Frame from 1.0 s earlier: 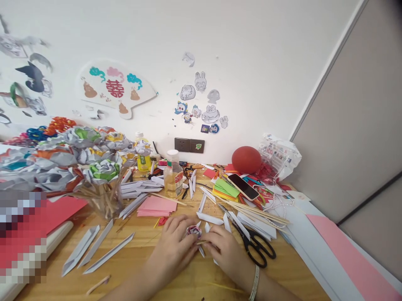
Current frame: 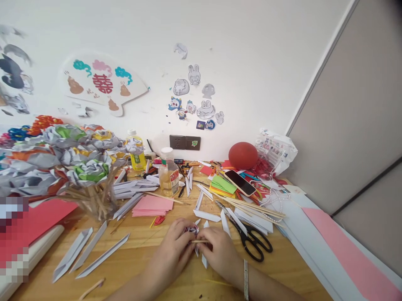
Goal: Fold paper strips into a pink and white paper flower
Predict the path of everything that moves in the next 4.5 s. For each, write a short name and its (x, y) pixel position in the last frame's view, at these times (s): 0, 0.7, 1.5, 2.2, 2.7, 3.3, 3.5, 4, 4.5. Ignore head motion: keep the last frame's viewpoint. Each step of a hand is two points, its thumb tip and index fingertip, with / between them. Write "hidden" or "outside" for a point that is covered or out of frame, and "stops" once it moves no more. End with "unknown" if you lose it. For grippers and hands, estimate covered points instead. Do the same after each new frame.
pink and white paper flower: (193, 233) (192, 232) (191, 233) (196, 241) (196, 241) (196, 240) (196, 244) (193, 245) (190, 245)
short wooden stick: (200, 242) (198, 244) (205, 231) (204, 230) (204, 230) (203, 231) (201, 233) (205, 219) (200, 235)
left hand: (193, 241)/(201, 240) (190, 239)/(196, 241) (189, 239)/(195, 240) (196, 243)/(199, 248) (197, 248)/(200, 249) (195, 245)/(196, 247) (193, 242)/(195, 237) (187, 253)/(200, 228) (188, 256)/(195, 241)
right hand: (198, 244)/(196, 243) (195, 243)/(195, 249) (204, 232)/(200, 226) (200, 233)/(197, 238) (199, 233)/(194, 236) (199, 235)/(193, 236) (199, 236)/(192, 236) (208, 224)/(201, 220) (197, 251)/(195, 251)

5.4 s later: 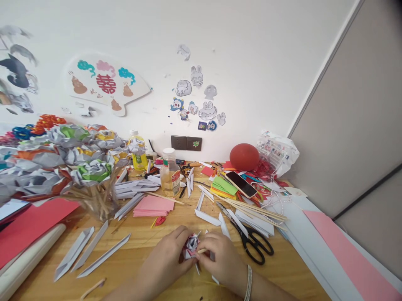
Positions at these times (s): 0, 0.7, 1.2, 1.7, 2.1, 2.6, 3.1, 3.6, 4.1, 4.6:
short wooden stick: (202, 251) (199, 255) (199, 259) (196, 264) (199, 259) (198, 260) (198, 260) (198, 259) (202, 251) (203, 248)
right hand: (197, 253)/(196, 259) (195, 261)/(194, 256) (197, 252)/(200, 257) (198, 254)/(198, 263) (201, 256)/(196, 258) (196, 253)/(196, 257) (198, 249)/(196, 254) (198, 248)/(197, 254) (195, 247)/(198, 250) (193, 255)/(198, 249)

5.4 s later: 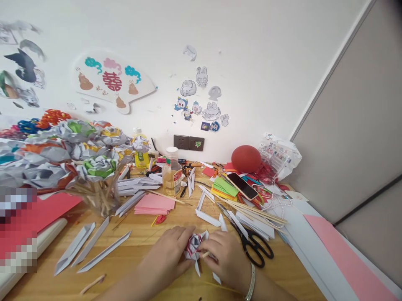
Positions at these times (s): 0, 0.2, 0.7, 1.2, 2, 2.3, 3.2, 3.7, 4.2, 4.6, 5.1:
short wooden stick: (205, 255) (203, 257) (200, 261) (199, 265) (200, 260) (200, 263) hidden hidden (200, 261) (205, 260) (208, 255)
left hand: (189, 257)/(198, 232) (193, 259)/(198, 242) (192, 260)/(196, 243) (192, 261)/(195, 247) stops
right hand: (201, 252)/(199, 254) (198, 256)/(198, 253) (198, 256)/(199, 261) (196, 255)/(199, 261) (200, 260)/(200, 260) (199, 259)/(201, 261) (193, 255)/(203, 257) (190, 255)/(200, 260) (194, 258)/(199, 258) (200, 260)/(198, 259) (202, 260)/(199, 260)

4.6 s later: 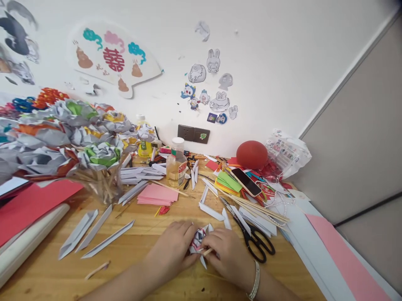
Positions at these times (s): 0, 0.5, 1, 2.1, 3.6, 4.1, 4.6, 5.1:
short wooden stick: (207, 252) (210, 247) (211, 247) (209, 252) (207, 255) (205, 255) (207, 255) (220, 266)
left hand: (198, 251)/(200, 236) (196, 253)/(199, 236) (195, 253)/(201, 235) (193, 247)/(193, 238) (197, 249)/(205, 227) (197, 248)/(205, 227) (196, 249)/(205, 227) (194, 252)/(205, 220)
right hand: (202, 251)/(201, 250) (204, 251)/(201, 252) (205, 250)/(204, 251) (204, 245)/(205, 248) (204, 246)/(205, 250) (204, 247)/(205, 250) (203, 247)/(206, 250) (212, 252)/(209, 247)

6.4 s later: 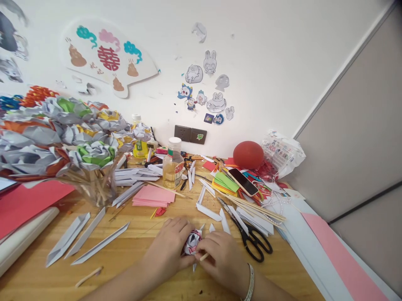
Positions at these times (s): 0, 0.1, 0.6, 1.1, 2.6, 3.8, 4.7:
left hand: (199, 253)/(196, 239) (198, 253)/(195, 239) (201, 252)/(195, 240) (200, 253)/(195, 240) (194, 251)/(192, 232) (194, 250)/(191, 239) (189, 251)/(189, 238)
right hand: (197, 253)/(198, 253) (197, 253)/(196, 252) (197, 248)/(198, 253) (196, 246)/(196, 253) (200, 247)/(199, 250) (197, 249)/(199, 252) (197, 245)/(198, 250)

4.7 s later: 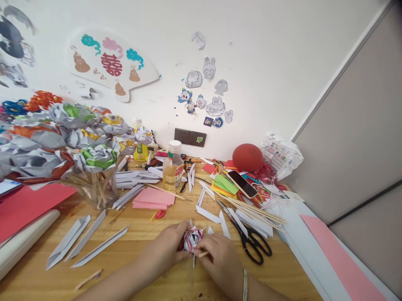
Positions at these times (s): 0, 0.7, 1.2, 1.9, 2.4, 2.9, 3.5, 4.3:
pink and white paper flower: (193, 240) (196, 232) (201, 234) (184, 199) (195, 223) (201, 248) (201, 256) (198, 270)
short wooden stick: (203, 254) (217, 217) (218, 221) (213, 220) (219, 216) hidden hidden hidden
left hand: (189, 253)/(189, 241) (193, 241)/(196, 228) (194, 239)/(197, 215) (181, 206)/(178, 211) (189, 217)/(185, 220) (196, 232)/(193, 234) (204, 240)/(205, 239) (201, 250)/(190, 256)
right hand: (196, 247)/(198, 253) (215, 220)/(213, 218) (211, 224)/(210, 221) (212, 223)/(207, 220) (216, 216)/(211, 214) (210, 222)/(202, 226) (204, 238)/(203, 235) (200, 253)/(205, 253)

